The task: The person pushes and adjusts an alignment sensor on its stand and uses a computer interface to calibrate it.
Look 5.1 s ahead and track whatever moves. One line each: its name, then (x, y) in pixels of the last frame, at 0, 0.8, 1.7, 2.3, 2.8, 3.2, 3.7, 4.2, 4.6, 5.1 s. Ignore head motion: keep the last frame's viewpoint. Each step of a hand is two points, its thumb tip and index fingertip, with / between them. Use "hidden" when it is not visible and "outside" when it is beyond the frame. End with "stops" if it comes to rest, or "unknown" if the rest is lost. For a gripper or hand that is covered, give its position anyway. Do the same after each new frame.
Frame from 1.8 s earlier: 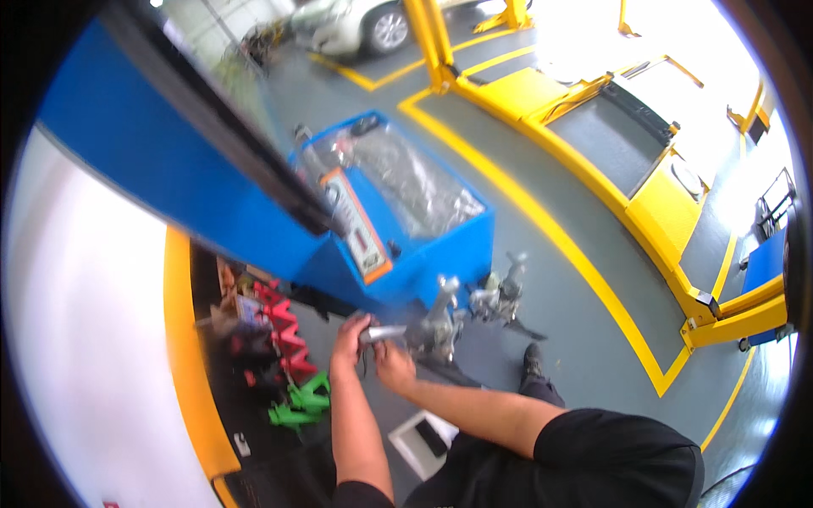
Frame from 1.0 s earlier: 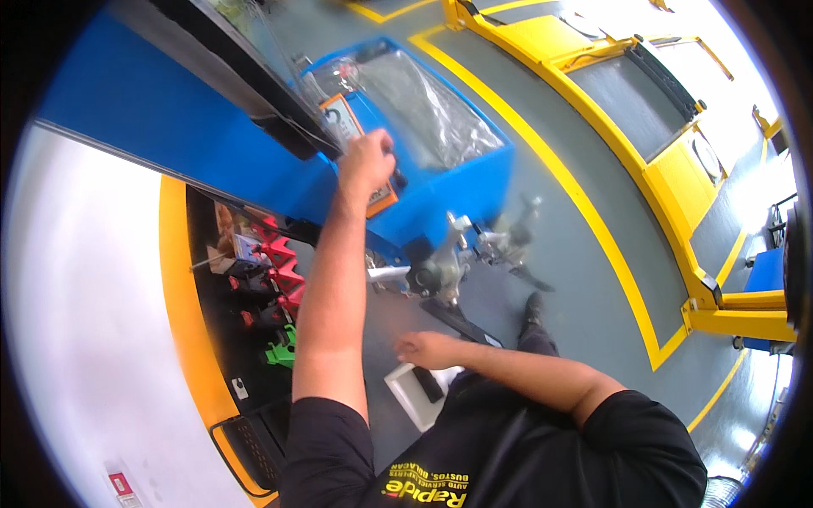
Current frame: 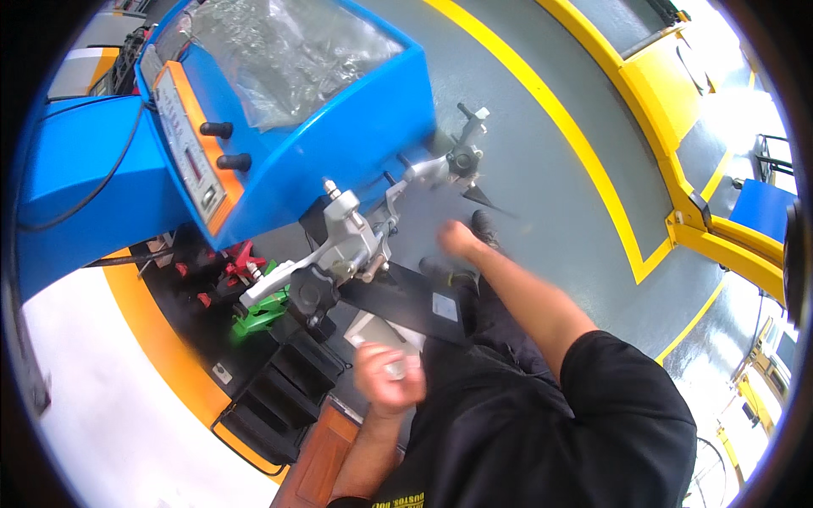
black rubber claw cap: hidden hidden hidden (429, 224) (433, 116) (253, 139) (240, 168) stops
black rubber claw cap: hidden hidden hidden hidden hidden hidden hidden (352, 204) (349, 208) (397, 162)
left hand: (407, 356)/(397, 353) (414, 195)/(418, 193) (429, 193)/(434, 192) (400, 210)/(398, 209) (439, 206)/(439, 204) (412, 322)/(405, 315) (323, 298)/(321, 296) (349, 230)/(353, 230) (380, 218)/(381, 215) (371, 220)/(376, 219)
right hand: (436, 239)/(438, 237) (407, 199)/(407, 201) (416, 178)/(416, 171) (422, 227)/(427, 237) (430, 128)/(437, 108) (270, 149)/(263, 131) (430, 136)/(435, 113) (339, 350)/(333, 340) (328, 244)/(329, 223) (386, 181)/(389, 176)

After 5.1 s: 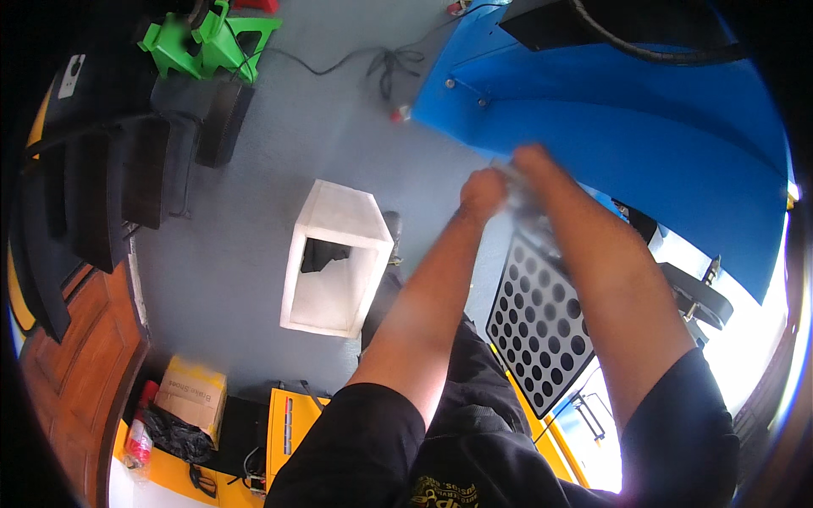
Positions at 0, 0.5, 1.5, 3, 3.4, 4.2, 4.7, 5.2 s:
black rubber claw cap: (518, 155) (461, 124) (700, 381) (773, 250) stops
black rubber claw cap: (626, 250) (626, 250) (626, 250) (626, 250) (625, 252) (625, 254) (635, 252) (647, 282)
left hand: (503, 181)/(499, 182) (490, 182)/(485, 181) (441, 186)/(436, 176) (619, 395)/(611, 393) (608, 338)/(606, 331) (612, 273)/(614, 259) (609, 271)/(610, 263) (612, 272)/(619, 258)
right hand: (513, 160)/(515, 159) (454, 122)/(467, 120) (698, 388)/(711, 384) (474, 435)/(475, 434) (545, 382)/(541, 380) (613, 249)/(604, 245) (622, 242)/(614, 240) (629, 274)/(625, 268)

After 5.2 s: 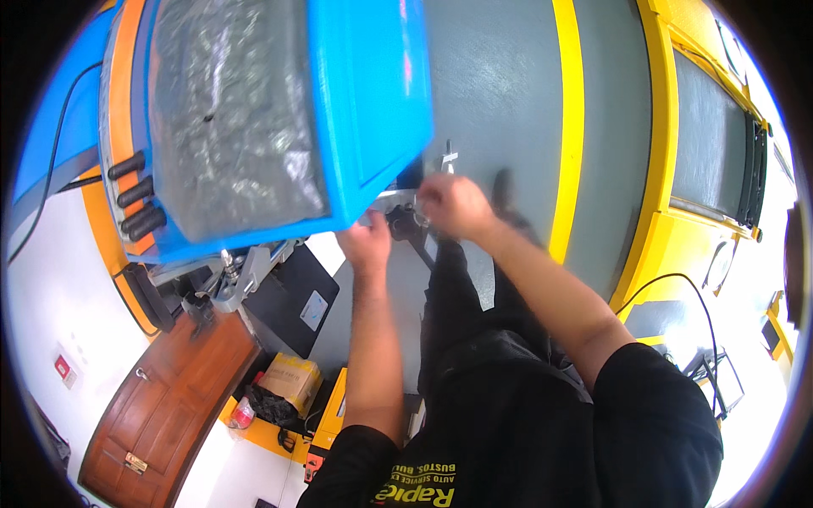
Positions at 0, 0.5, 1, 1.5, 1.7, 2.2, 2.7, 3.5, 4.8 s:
black rubber claw cap: hidden hidden (375, 165) (375, 157) (379, 149) (374, 145) (373, 147) (369, 154) (333, 164)
left hand: (371, 209)/(360, 193) (374, 194)/(358, 189) (371, 196)/(359, 189) (370, 195)/(357, 190) (371, 189)/(360, 186) (363, 182)/(350, 183) (362, 181)/(350, 183) (362, 181)/(352, 182) (373, 183)/(351, 168)
right hand: (430, 193)/(424, 189) (355, 174)/(356, 169) (357, 167)/(364, 160) (356, 164)/(368, 165) (354, 161)/(370, 165) (351, 160)/(370, 164) (356, 172)/(368, 163) (355, 171)/(361, 156) (335, 182)/(337, 170)

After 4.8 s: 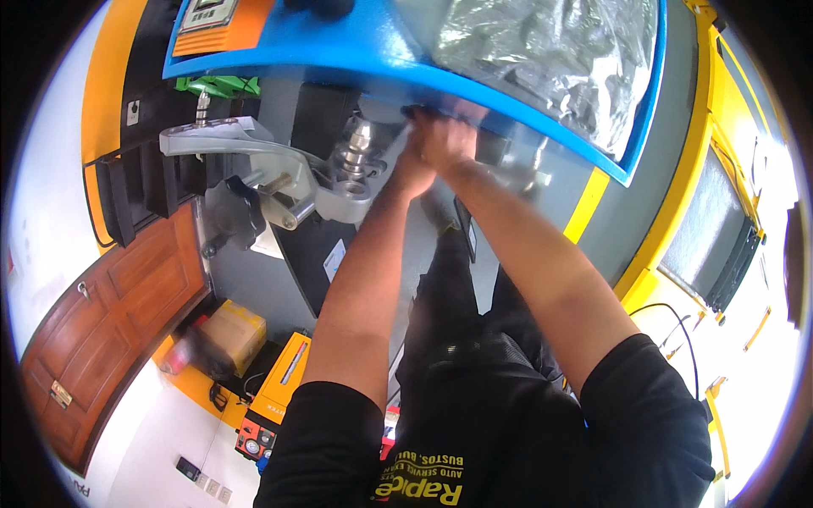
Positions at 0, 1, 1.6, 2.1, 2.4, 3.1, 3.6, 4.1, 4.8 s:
black rubber claw cap: (417, 114) hidden outside hidden hidden hidden hidden hidden hidden
black rubber claw cap: hidden hidden hidden hidden hidden (487, 149) (504, 144) hidden hidden
left hand: (443, 150)/(424, 127) (452, 151)/(427, 139) (454, 149)/(426, 134) (448, 152)/(423, 138) (470, 153)/(452, 137) (494, 200)/(489, 180) (499, 199)/(489, 184) (495, 198)/(491, 179) (507, 222)/(510, 193)
right hand: (414, 133)/(418, 121) outside unknown

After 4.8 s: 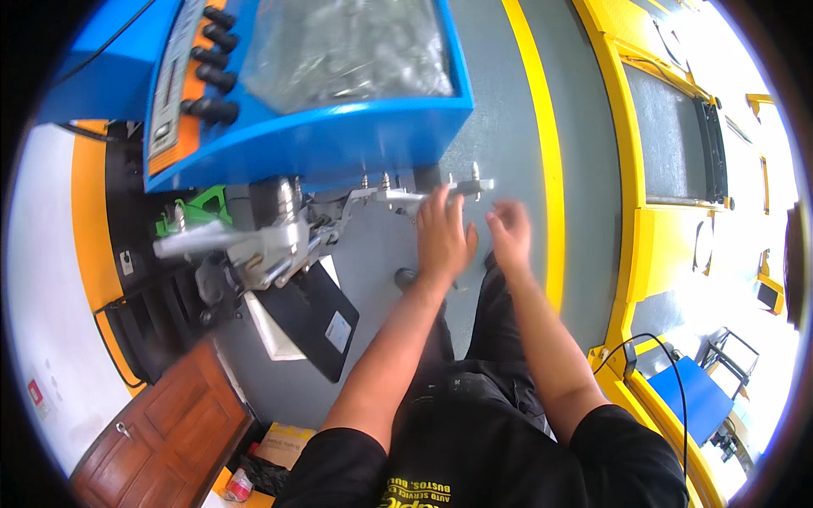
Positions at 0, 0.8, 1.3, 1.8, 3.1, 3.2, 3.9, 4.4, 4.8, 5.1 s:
silver wheel clamp with black target plate: (429, 199) (421, 201) (430, 203) (449, 252) (560, 397) (562, 397) (498, 313) (448, 240) (435, 225) (429, 217)
black rubber claw cap: hidden hidden hidden (386, 294) (445, 276) (445, 276) hidden hidden hidden hidden
left hand: (468, 226)/(456, 199) (415, 321)/(407, 316) (411, 345)/(405, 346) (408, 296)/(407, 296) (457, 274)/(455, 278) (456, 271)/(456, 275) (478, 339)/(467, 307) (426, 237)/(411, 227) (415, 209)/(403, 202) (412, 194)/(397, 190)
right hand: (486, 215)/(494, 202) (431, 222)/(420, 202) (438, 229)/(432, 214) (470, 295)/(454, 266) (563, 474)/(564, 462) (564, 472)/(564, 459) (517, 374)/(508, 348) (467, 278)/(452, 245) (454, 251)/(436, 218) (444, 243)/(432, 211)

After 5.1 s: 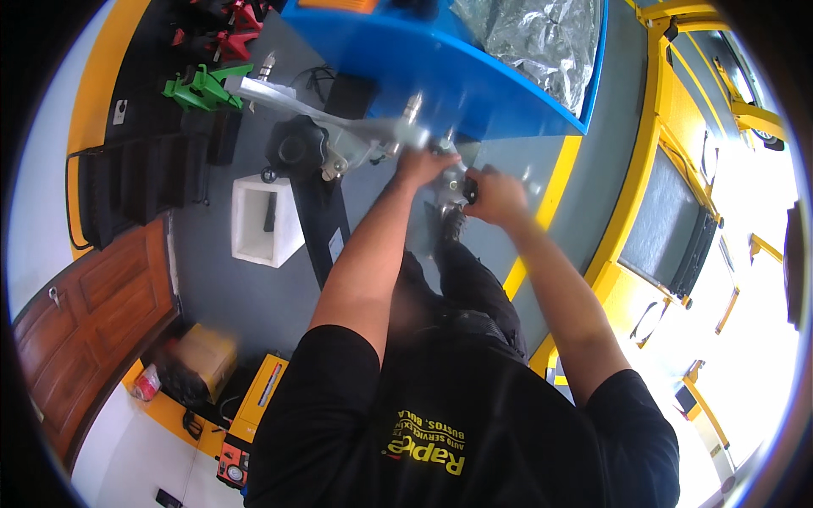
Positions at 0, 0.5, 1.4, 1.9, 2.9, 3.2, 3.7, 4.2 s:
silver wheel clamp with black target plate: (455, 182) (466, 172) (464, 172) (502, 181) stops
black rubber claw cap: hidden hidden hidden hidden (572, 30) outside outside outside
left hand: (457, 156)/(443, 146) (455, 160)/(444, 152) (439, 163)/(429, 152) (419, 151)/(410, 156) (591, 28)/(583, 44) outside outside outside
right hand: (470, 209)/(471, 178) (468, 205)/(468, 186) (466, 212)/(469, 172) (538, 247)/(539, 231) (633, 158)/(627, 140) (639, 231)/(639, 228) (636, 126)/(632, 124) outside

